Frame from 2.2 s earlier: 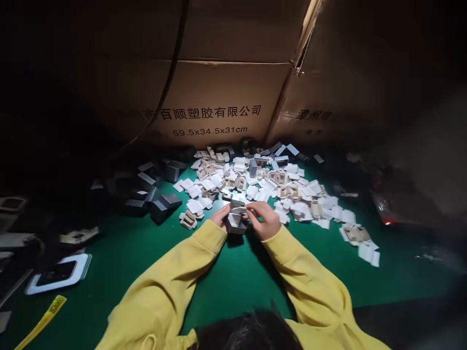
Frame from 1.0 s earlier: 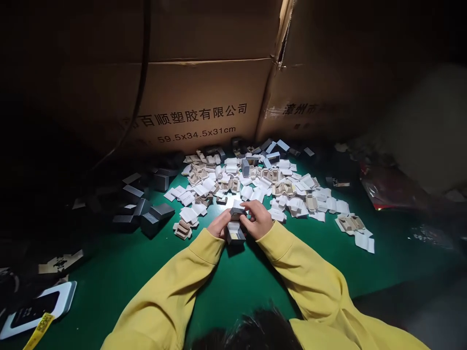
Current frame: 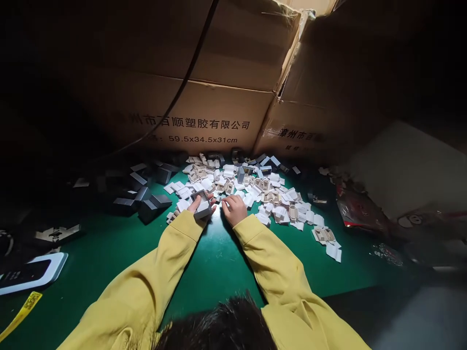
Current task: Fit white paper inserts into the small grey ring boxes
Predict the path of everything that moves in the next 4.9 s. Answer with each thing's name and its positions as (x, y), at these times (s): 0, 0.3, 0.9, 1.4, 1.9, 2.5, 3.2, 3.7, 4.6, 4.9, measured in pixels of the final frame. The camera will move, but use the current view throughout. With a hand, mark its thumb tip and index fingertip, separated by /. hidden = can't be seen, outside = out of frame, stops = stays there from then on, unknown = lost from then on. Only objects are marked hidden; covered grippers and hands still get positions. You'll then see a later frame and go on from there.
white paper insert: hidden hidden hidden (250, 196) (247, 195) (246, 201) (229, 204) (229, 204) (225, 205) (226, 209)
left hand: (199, 197)/(205, 192) (198, 196)/(206, 191) (203, 197)/(211, 194) (195, 196)/(208, 193) (197, 197)/(210, 195) (209, 201)/(218, 201) (210, 201)/(218, 199) (208, 200)/(215, 197) (203, 199)/(212, 197) (209, 203)/(219, 200)
right hand: (222, 202)/(218, 203) (214, 194)/(211, 195) (233, 192)/(230, 194) (234, 200)/(229, 200) (248, 193)/(245, 190) (244, 207)/(243, 194) (233, 209)/(230, 198) (234, 209)/(230, 199) (230, 211)/(226, 203) (227, 214)/(224, 202)

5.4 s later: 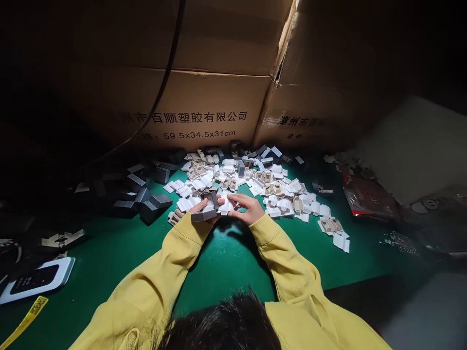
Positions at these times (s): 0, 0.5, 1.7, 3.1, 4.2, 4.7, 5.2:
small grey ring box: (206, 207) (211, 208) (221, 203) stops
left hand: (208, 198)/(217, 195) (211, 198)/(220, 195) (222, 203)/(224, 192) stops
right hand: (227, 213)/(224, 196) (229, 209)/(226, 197) (225, 205)/(225, 196) (224, 213)/(225, 210) (221, 210)/(224, 203) (226, 208)/(224, 203) (225, 213)/(224, 209)

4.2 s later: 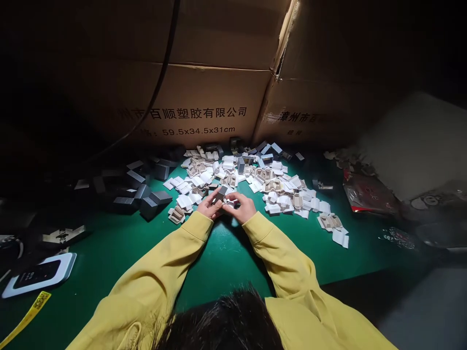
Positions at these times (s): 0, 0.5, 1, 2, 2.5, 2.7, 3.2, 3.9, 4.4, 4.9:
small grey ring box: (220, 199) (220, 200) (223, 200) (222, 199) (225, 199) (226, 199) (224, 200) (222, 200) (228, 203) (233, 209)
right hand: (221, 207)/(224, 200) (225, 205)/(224, 200) (225, 209)/(224, 206) (222, 206)/(222, 205) (225, 205)/(226, 205) (226, 207)/(224, 206) (224, 209)/(222, 208) (227, 201)/(221, 205) (224, 204)/(224, 199) (225, 216)/(226, 206)

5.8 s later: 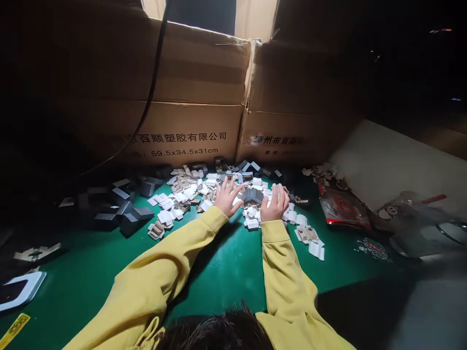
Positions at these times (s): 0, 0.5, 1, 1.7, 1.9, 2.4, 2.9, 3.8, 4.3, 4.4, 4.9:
small grey ring box: (136, 220) (135, 218) (164, 213) (198, 209) (196, 210) (199, 211) (201, 212) (208, 213) (210, 215) stops
white paper insert: hidden (207, 209) (215, 214) (218, 213) (217, 212) (215, 209) (213, 211) (213, 210) (212, 215) stops
left hand: (240, 202)/(242, 187) (148, 216)/(137, 205) unknown
right hand: (264, 198)/(270, 186) (207, 230)/(201, 222) (218, 217)/(216, 215) (219, 207)/(217, 208) (219, 206)/(217, 206) (212, 212)/(215, 205) (213, 210)/(217, 210) (212, 214)/(210, 216) (209, 220)/(207, 223) stops

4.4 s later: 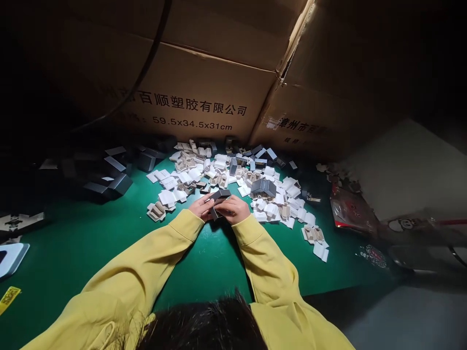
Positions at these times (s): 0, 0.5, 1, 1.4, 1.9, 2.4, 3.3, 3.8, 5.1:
small grey ring box: (219, 203) (218, 204) (216, 202) (218, 201) (221, 204) (214, 196) (169, 187) (161, 194) (154, 189)
white paper insert: (219, 202) (218, 202) (217, 202) (216, 207) (217, 213) (220, 201) hidden hidden hidden
left hand: (216, 200)/(219, 194) (215, 200)/(218, 194) (213, 198)/(218, 193) (215, 199)/(218, 195) (217, 202)/(220, 196) (208, 194)/(215, 189) (167, 180)/(179, 177) (159, 181)/(172, 181) (152, 181)/(163, 175)
right hand: (215, 208)/(211, 211) (217, 209)/(210, 209) (220, 210)/(210, 210) (219, 204)/(214, 204) (217, 205)/(219, 204) (224, 201)/(218, 196) (199, 188)/(199, 181) (208, 185)/(204, 182) (183, 181)/(184, 182)

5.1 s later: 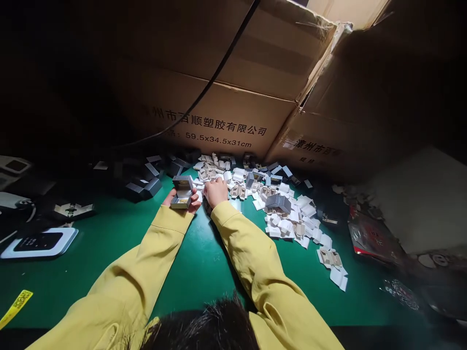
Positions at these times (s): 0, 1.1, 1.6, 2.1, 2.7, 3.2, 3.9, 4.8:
small grey ring box: (182, 193) (209, 206) (210, 207) (214, 206) (225, 215) (226, 215) (227, 215) (228, 220)
white paper insert: (209, 185) (230, 207) (231, 210) (240, 206) (234, 210) (231, 210) (231, 211) hidden
left hand: (182, 185)/(191, 181) (210, 199)/(222, 201) (209, 199)/(221, 203) (206, 196)/(225, 200) (221, 205)/(227, 201) (221, 207)/(228, 204) (224, 208)/(228, 202) (226, 212)/(232, 208)
right hand: (205, 188)/(205, 190) (233, 210)/(233, 209) (231, 216)/(231, 202) (242, 207)/(243, 207) (239, 211)/(236, 209) (235, 211)/(231, 211) (236, 210)/(231, 212) unknown

